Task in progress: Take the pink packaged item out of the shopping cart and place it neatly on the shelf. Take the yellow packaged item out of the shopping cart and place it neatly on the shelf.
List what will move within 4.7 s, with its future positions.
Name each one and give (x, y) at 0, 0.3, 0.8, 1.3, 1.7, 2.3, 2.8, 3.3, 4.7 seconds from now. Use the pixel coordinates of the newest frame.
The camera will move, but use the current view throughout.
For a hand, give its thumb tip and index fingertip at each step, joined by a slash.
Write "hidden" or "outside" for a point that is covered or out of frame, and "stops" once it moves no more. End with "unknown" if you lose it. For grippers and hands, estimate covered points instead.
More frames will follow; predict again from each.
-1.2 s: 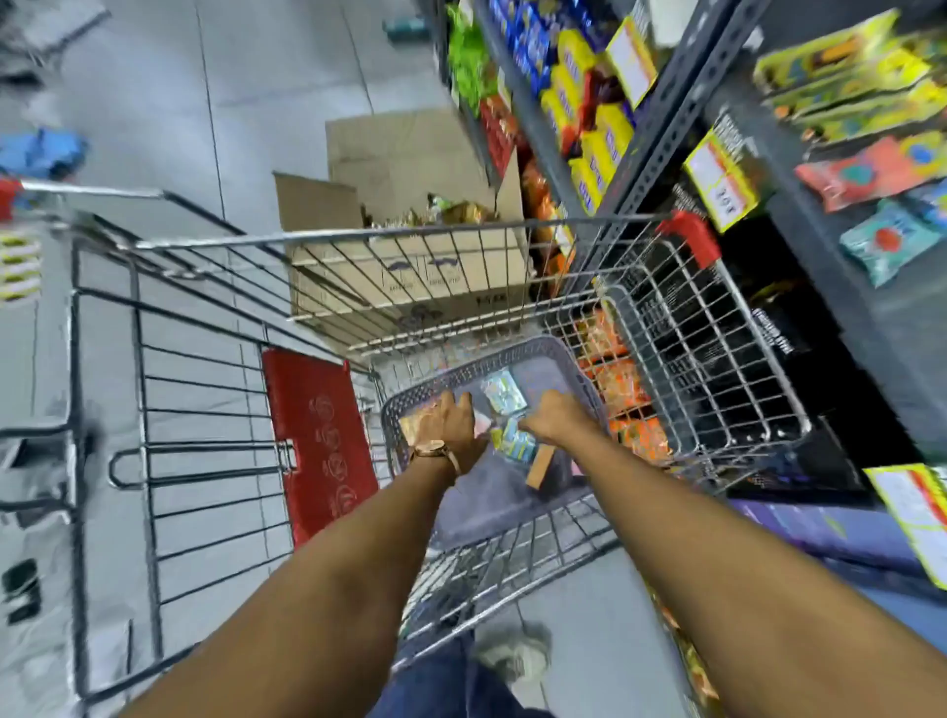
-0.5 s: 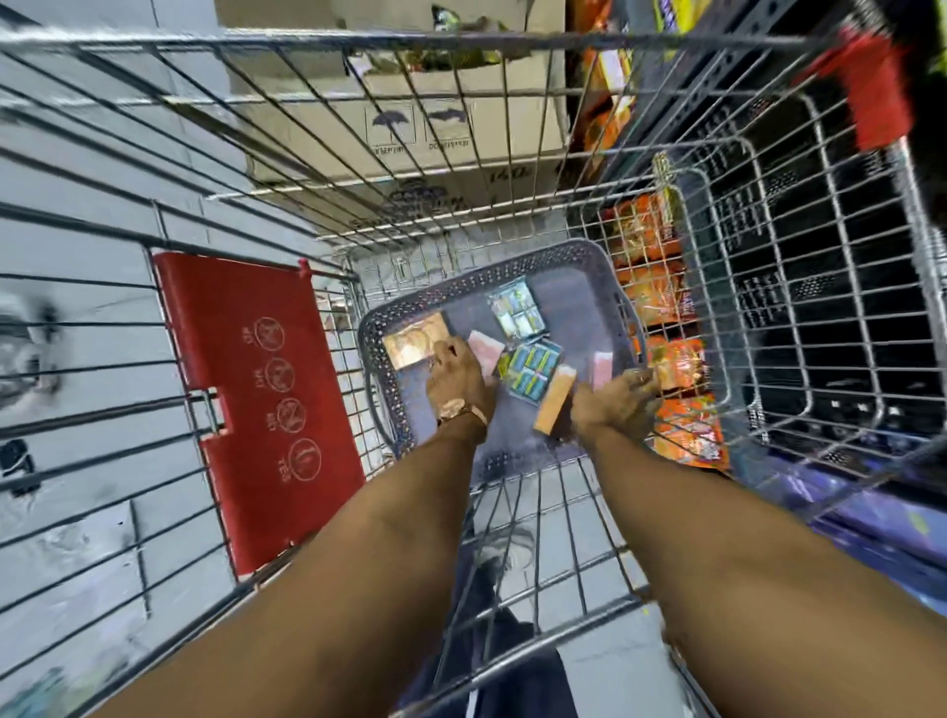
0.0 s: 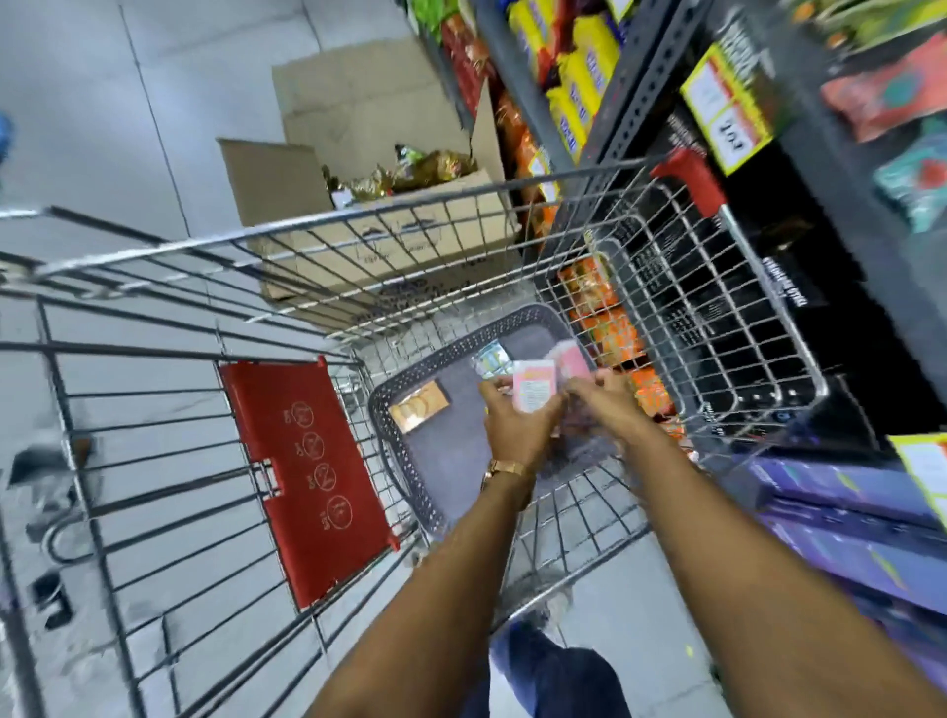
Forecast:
pink packaged item: (534, 385) (660, 374) outside outside outside hidden hidden hidden hidden
pink packaged item: (571, 364) (716, 384) outside outside outside hidden hidden hidden hidden
yellow-orange packaged item: (419, 406) (419, 406) (419, 406) (419, 406) (419, 406) (419, 406) (419, 406) (442, 404) outside
yellow-orange packaged item: (540, 434) (540, 434) (540, 434) (540, 434) (540, 434) (540, 434) (540, 434) (546, 420) outside
left hand: (565, 396)/(517, 386) (691, 411)/(652, 363) outside outside outside (717, 449)/(706, 383) (418, 442)/(408, 408) (453, 418)/(423, 401) outside
right hand: (563, 385)/(573, 380) (725, 379)/(736, 385) outside outside outside (827, 514)/(819, 465) (503, 455)/(525, 451) (526, 427)/(534, 426) outside

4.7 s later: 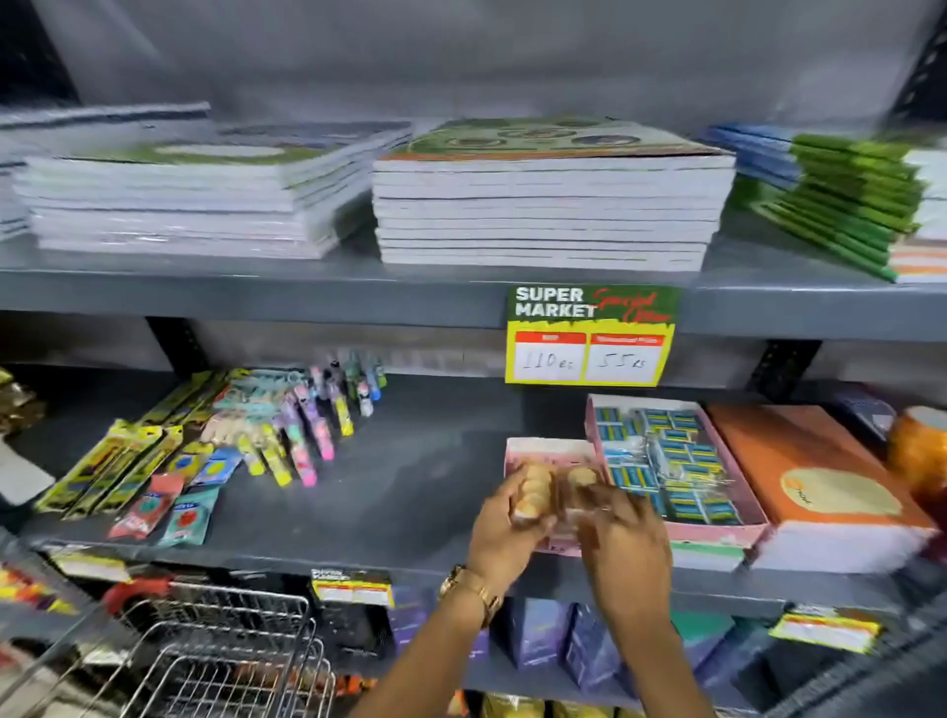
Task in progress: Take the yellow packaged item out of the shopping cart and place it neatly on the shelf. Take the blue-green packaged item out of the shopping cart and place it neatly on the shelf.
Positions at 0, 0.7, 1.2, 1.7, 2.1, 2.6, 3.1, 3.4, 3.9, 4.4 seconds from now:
yellow-orange packaged item: (533, 493) (526, 462) (525, 466) stops
yellow-orange packaged item: (582, 490) (570, 469) (570, 467) (580, 470) (580, 470) (580, 470) (580, 470) (580, 470) (580, 470) hidden
blue-green striped packet: outside outside outside outside outside outside outside outside (462, 586) (636, 463)
blue-green striped packet: outside outside outside outside outside outside outside outside (557, 575) (703, 492)
left hand: (545, 519)/(539, 468) (506, 500)/(525, 444) (510, 510)/(518, 455) (240, 657)/(200, 593) outside outside outside outside (457, 580)/(461, 565) (638, 473)/(630, 446)
right hand: (592, 546)/(583, 528) (589, 514)/(578, 486) (578, 515)/(572, 487) (234, 663)/(214, 641) outside outside outside outside (585, 571)/(594, 571) (735, 492)/(736, 492)

